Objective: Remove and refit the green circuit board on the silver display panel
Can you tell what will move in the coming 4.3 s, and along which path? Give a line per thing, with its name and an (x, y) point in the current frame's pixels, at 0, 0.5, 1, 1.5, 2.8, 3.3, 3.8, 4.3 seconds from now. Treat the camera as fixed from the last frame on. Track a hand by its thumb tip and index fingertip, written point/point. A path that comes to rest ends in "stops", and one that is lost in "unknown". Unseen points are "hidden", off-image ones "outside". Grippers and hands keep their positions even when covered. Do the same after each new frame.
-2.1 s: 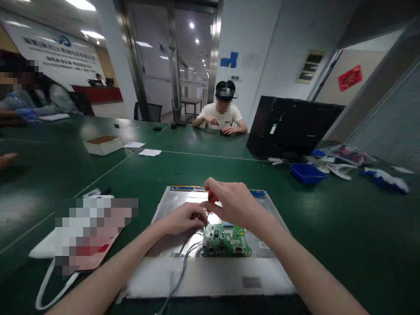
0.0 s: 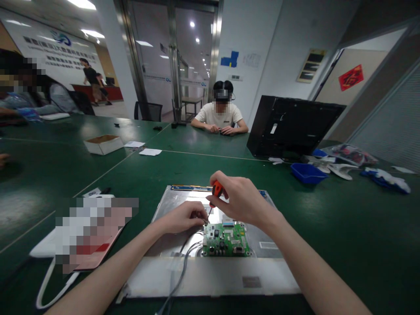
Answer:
orange-handled screwdriver: (216, 191) (224, 185) (227, 187) (224, 205) (209, 221) stops
left hand: (205, 223)/(207, 223) (200, 210)/(203, 208) (202, 213)/(200, 213) (205, 253)/(204, 250) (204, 257)/(205, 252) stops
right hand: (211, 198)/(213, 189) (217, 191)/(220, 182) (220, 196)/(222, 185) (217, 217)/(217, 203) (207, 234)/(204, 224) (208, 235)/(204, 225) (208, 234)/(207, 227) (209, 234)/(209, 230)

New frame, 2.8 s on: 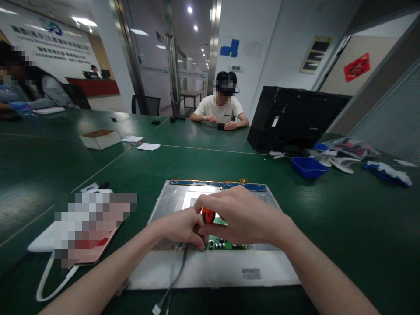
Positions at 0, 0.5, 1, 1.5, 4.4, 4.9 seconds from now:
right hand: (206, 228)/(203, 218) (207, 229)/(203, 220) (207, 228)/(205, 222) (208, 229)/(208, 224) (210, 228)/(210, 225) (216, 234)/(213, 227)

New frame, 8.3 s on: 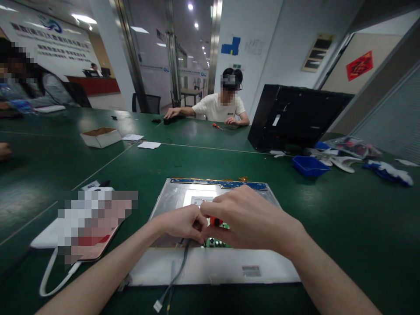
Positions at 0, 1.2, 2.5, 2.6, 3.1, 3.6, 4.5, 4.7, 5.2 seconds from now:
right hand: (209, 230)/(215, 226) (216, 223)/(221, 218) (212, 232)/(212, 225) (215, 230)/(212, 225) (213, 229)/(212, 223) (212, 230)/(214, 224) (209, 227)/(214, 223) (213, 232)/(213, 225) (210, 232)/(213, 225)

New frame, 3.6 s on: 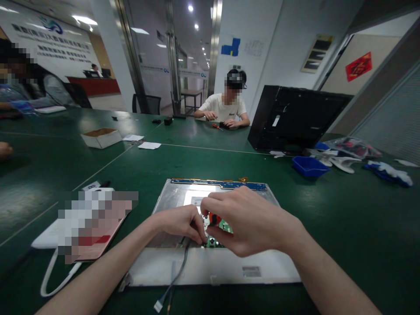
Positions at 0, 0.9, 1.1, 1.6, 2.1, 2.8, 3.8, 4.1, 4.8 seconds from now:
orange-handled screwdriver: (214, 219) (215, 219) (215, 220) (215, 219) (216, 220) (216, 219) (213, 224) (212, 229) (214, 226)
right hand: (213, 230)/(214, 225) (209, 227)/(214, 223) (213, 232)/(213, 225) (210, 232)/(214, 225) (209, 229)/(215, 225) (212, 228)/(217, 225) (209, 231)/(211, 228) (211, 239)/(208, 233) (214, 236)/(211, 228)

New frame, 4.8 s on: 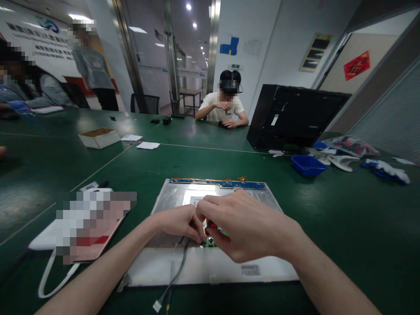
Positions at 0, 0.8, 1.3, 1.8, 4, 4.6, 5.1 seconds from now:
right hand: (212, 235)/(209, 228) (208, 227)/(209, 223) (208, 227)/(209, 224) (211, 231)/(209, 226) (207, 232)/(203, 227) (199, 222)/(210, 224) (203, 231)/(206, 222)

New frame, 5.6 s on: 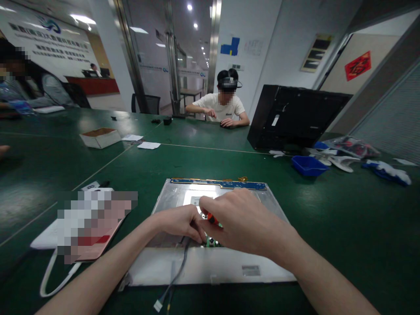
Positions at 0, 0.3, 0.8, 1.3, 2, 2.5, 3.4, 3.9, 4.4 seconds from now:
orange-handled screwdriver: (211, 218) (213, 224) (212, 221) (214, 220) (213, 221) (212, 230) (213, 225) (212, 221) (212, 226)
right hand: (204, 219)/(210, 218) (214, 237)/(213, 228) (211, 230)/(211, 222) (207, 222)/(211, 221) (202, 225)/(212, 223) (204, 245)/(206, 230) (207, 229)/(208, 225) (202, 228)/(210, 220) (197, 246)/(209, 228)

